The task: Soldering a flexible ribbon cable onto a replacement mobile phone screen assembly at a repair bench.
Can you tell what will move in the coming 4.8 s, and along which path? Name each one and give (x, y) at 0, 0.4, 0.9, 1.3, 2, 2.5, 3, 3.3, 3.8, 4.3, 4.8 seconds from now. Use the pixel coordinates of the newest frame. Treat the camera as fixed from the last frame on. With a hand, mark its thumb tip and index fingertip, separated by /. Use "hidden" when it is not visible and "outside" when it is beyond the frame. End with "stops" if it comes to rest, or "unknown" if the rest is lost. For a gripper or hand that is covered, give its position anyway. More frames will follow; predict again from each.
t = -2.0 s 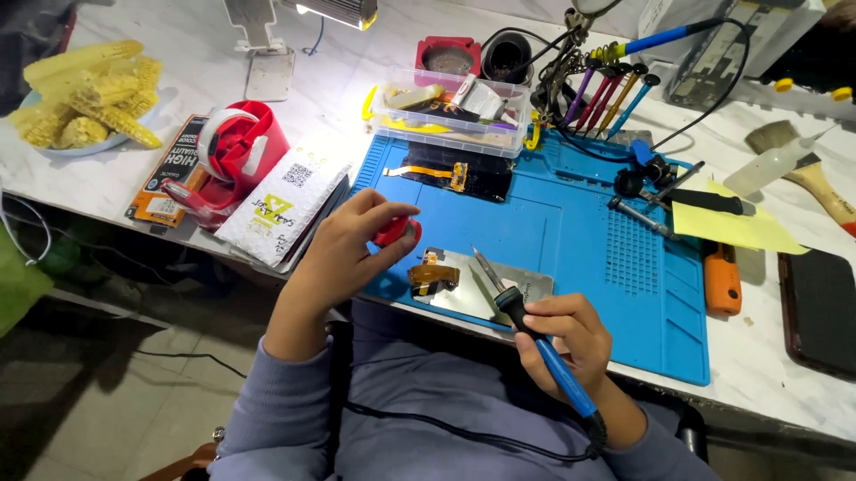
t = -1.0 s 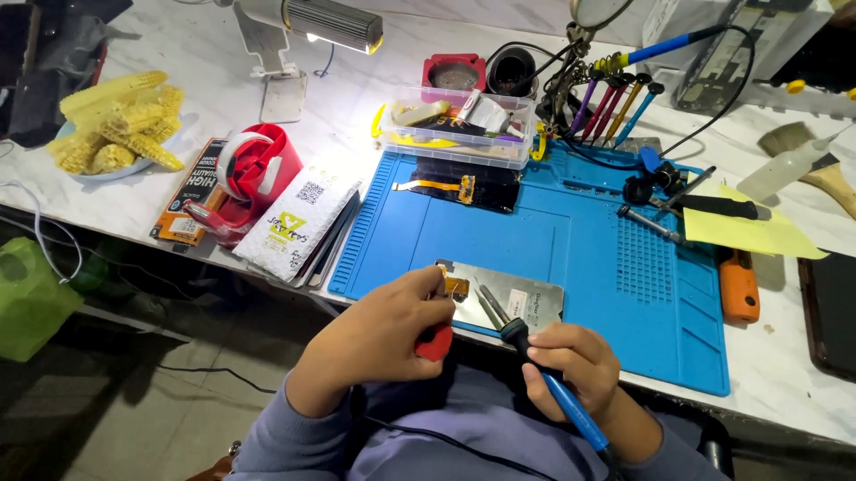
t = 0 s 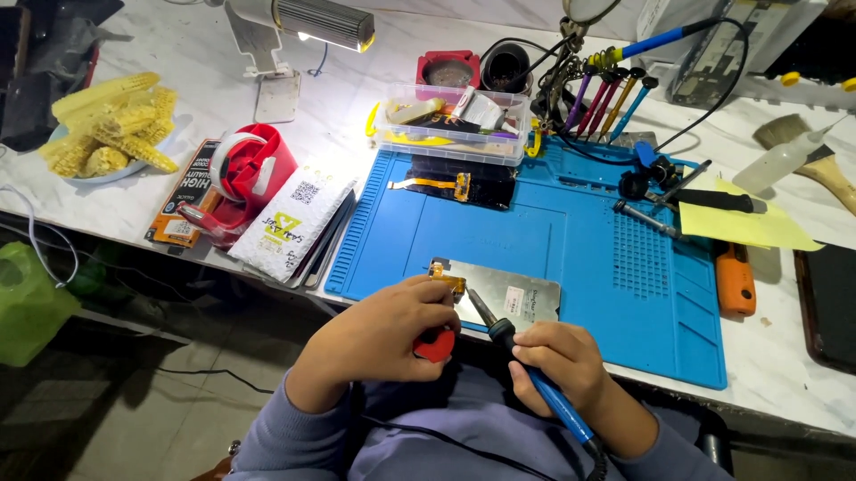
blue-handled soldering iron: (519, 351) (516, 349) (516, 348) (525, 339) (535, 340) (546, 336) (541, 345) (536, 345) stops
red solder wire spool: (433, 342) (433, 341) (431, 342) (390, 259) (382, 238) stops
flux syringe: (415, 108) (415, 108) (415, 108) (415, 108) (445, 116) (465, 122) (462, 240) stops
left hand: (442, 362)/(449, 340) (442, 362)/(447, 342) (438, 361)/(445, 343) (397, 267)/(400, 244) (408, 124)/(422, 117) (445, 135)/(462, 114) (445, 246)/(453, 224) (442, 255)/(448, 229) stops
right hand: (513, 361)/(517, 356) (510, 360)/(517, 357) (512, 358)/(517, 357) (518, 349)/(525, 342) (521, 351)/(532, 341) (534, 353)/(546, 342) (533, 371)/(546, 355) (530, 369)/(542, 356) stops

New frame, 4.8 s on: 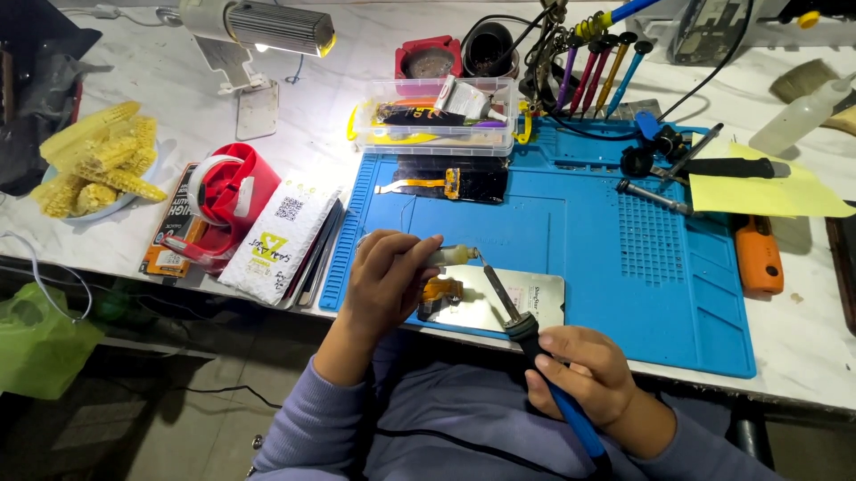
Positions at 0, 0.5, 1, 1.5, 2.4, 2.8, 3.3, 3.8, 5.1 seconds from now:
blue-handled soldering iron: (536, 351) (539, 352) (539, 350) (534, 350) (533, 332) (526, 343) (521, 343) (520, 344) (523, 354)
flux syringe: (443, 255) (442, 256) (438, 254) (432, 287) (430, 260) stops
left hand: (433, 269)/(437, 240) (432, 268)/(437, 240) (427, 262)/(432, 237) (415, 275)/(439, 272) (427, 268)/(438, 259) (415, 254)/(446, 257) (414, 253)/(446, 260) (422, 253)/(445, 258) (425, 253)/(437, 254)
right hand: (530, 376)/(540, 361) (532, 378)/(544, 362) (536, 373)/(546, 358) (537, 359)/(536, 352) (541, 356)/(537, 339) (533, 364)/(529, 349) (528, 364)/(524, 349) (527, 366)/(523, 351) (534, 380)/(529, 365)

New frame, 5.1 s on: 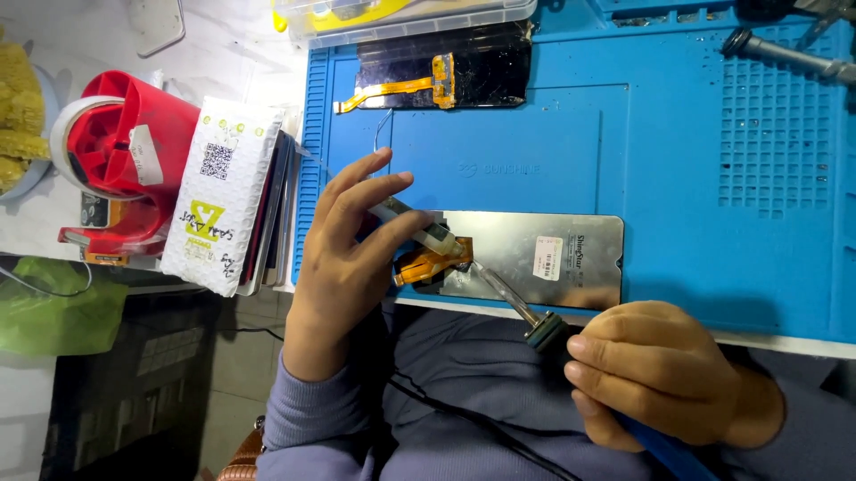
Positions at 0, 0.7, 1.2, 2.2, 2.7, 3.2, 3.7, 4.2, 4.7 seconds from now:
blue-handled soldering iron: (566, 353) (563, 354) (567, 352) (556, 344) (548, 334) stops
flux syringe: (417, 226) (421, 229) (410, 221) (411, 220) (411, 219) (411, 219) (435, 194) (383, 208) (357, 219)
left hand: (409, 213)/(427, 215) (409, 215)/(430, 219) (396, 209)/(418, 210) (393, 207)/(419, 210) (390, 207)/(419, 208) (396, 210)/(418, 210) (385, 212)/(400, 207) (383, 243)/(345, 255) (363, 246)/(335, 255)
right hand: (584, 394)/(576, 371) (581, 388)/(572, 376) (593, 392)/(576, 367) (561, 374)/(554, 359) (551, 362)/(544, 347) stops

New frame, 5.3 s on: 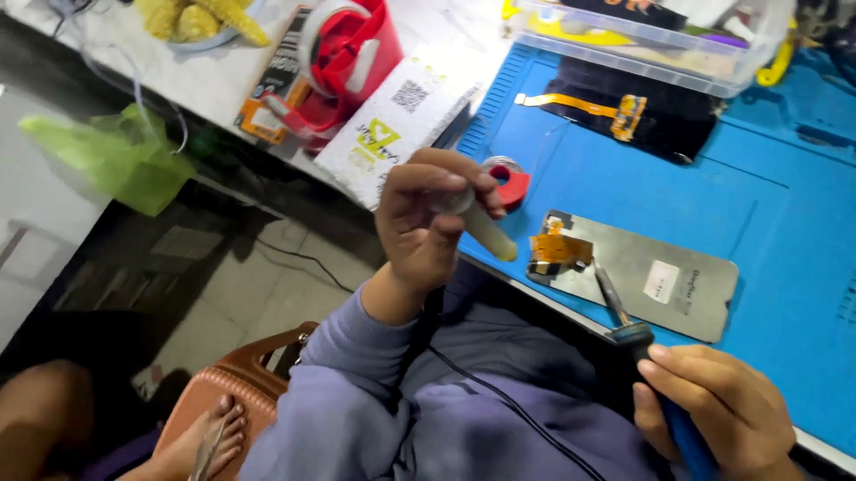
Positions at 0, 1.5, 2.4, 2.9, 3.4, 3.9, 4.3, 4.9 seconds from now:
blue-handled soldering iron: (646, 363) (671, 351) (652, 356) (642, 358) (641, 364) (660, 293) (623, 271) (653, 278)
flux syringe: (481, 226) (184, 368) (221, 328) hidden hidden hidden hidden hidden
metal tweezers: (207, 452) (134, 475) (96, 471) (256, 440) (527, 217) (564, 246) (648, 288) (680, 298)
left hand: (447, 226)/(455, 188) outside (114, 458)/outside (313, 437)/(360, 438) (559, 230)/(594, 202) (599, 225)/(629, 220) (629, 266)/(668, 252) (651, 255)/(712, 250)
right hand: (639, 389)/(644, 366) (667, 358)/(681, 344) (647, 375)/(651, 355) (632, 380)/(642, 361) (626, 378)/(636, 363) (647, 315)/(656, 289) (635, 318)/(620, 271) (589, 336)/(594, 319)

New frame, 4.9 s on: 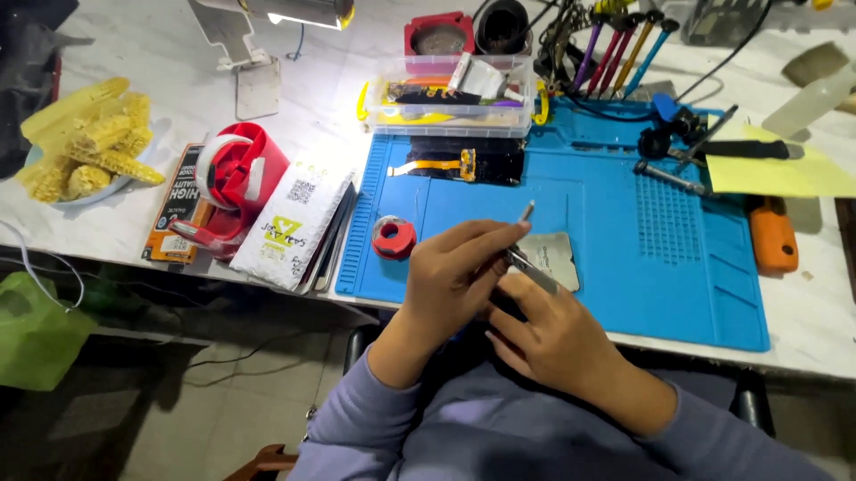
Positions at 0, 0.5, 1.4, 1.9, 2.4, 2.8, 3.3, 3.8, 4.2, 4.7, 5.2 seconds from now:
blue-handled soldering iron: (500, 261) (494, 264) (519, 237) (517, 235) (517, 233) (540, 231) (544, 229) (537, 235) (529, 231) (533, 229) (516, 225)
flux syringe: hidden hidden hidden hidden hidden (540, 262) (568, 271) (541, 259) (505, 246) (515, 247) (503, 253)
metal tweezers: (531, 271) (484, 298) (559, 311) (561, 307) (621, 268) (645, 258) (644, 320) (593, 299) (562, 287) (544, 278) hidden
left hand: (497, 247)/(521, 229) (484, 262)/(498, 250) (540, 284)/(557, 265) (540, 265)/(563, 257) (525, 261)/(550, 222) (538, 261)/(545, 249) (566, 274)/(576, 249) (571, 266)/(582, 267) (511, 251)/(448, 180) (520, 251)/(535, 223) (492, 251)/(513, 255)
right hand: (493, 327)/(490, 311) (482, 321)/(480, 306) (539, 306)/(532, 291) (542, 302)/(545, 282) (625, 275)/(621, 266) (649, 262)/(651, 254) (652, 331)/(665, 326) (576, 296)/(572, 295) (565, 294)/(558, 297) (537, 284)/(532, 293) (531, 291)/(535, 312)

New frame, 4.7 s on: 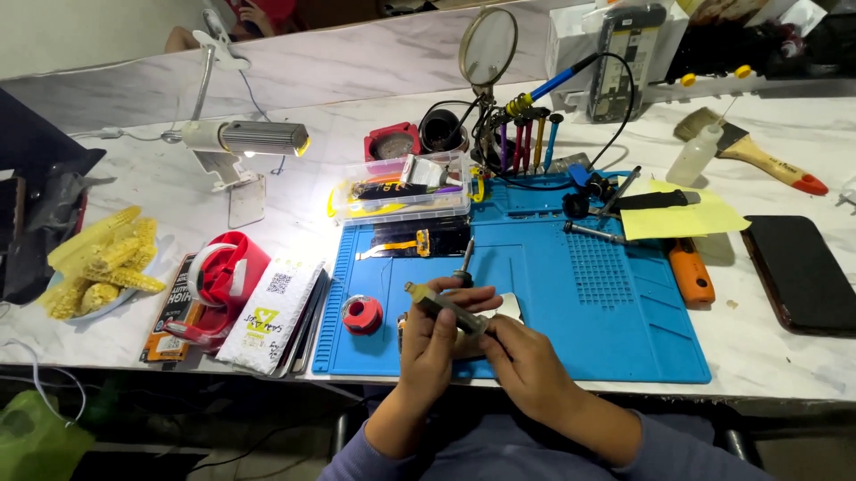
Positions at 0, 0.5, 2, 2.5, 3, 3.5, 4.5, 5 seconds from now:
blue-handled soldering iron: (457, 290) (443, 289) (445, 284) (445, 284) (442, 284) (442, 282) (438, 290) (450, 300)
flux syringe: (445, 307) (436, 314) (442, 311) (417, 309) (425, 314) (427, 316) (412, 307) (386, 305)
metal tweezers: (490, 333) hidden hidden (472, 336) (472, 344) (471, 342) (469, 339) (479, 336)
left hand: (447, 310)/(461, 285) (423, 313)/(448, 315) (433, 316)/(457, 316) (400, 311)/(428, 311) (414, 319)/(440, 322) (418, 323)/(443, 325) (389, 308)/(422, 307) (359, 305)/(391, 298)
right hand: (483, 338)/(483, 348) (480, 346)/(490, 366) (479, 336)/(480, 355) (485, 343)/(486, 359) (479, 346)/(477, 363) (477, 343)/(476, 363) (462, 347)/(474, 360) (497, 349)/(508, 362)

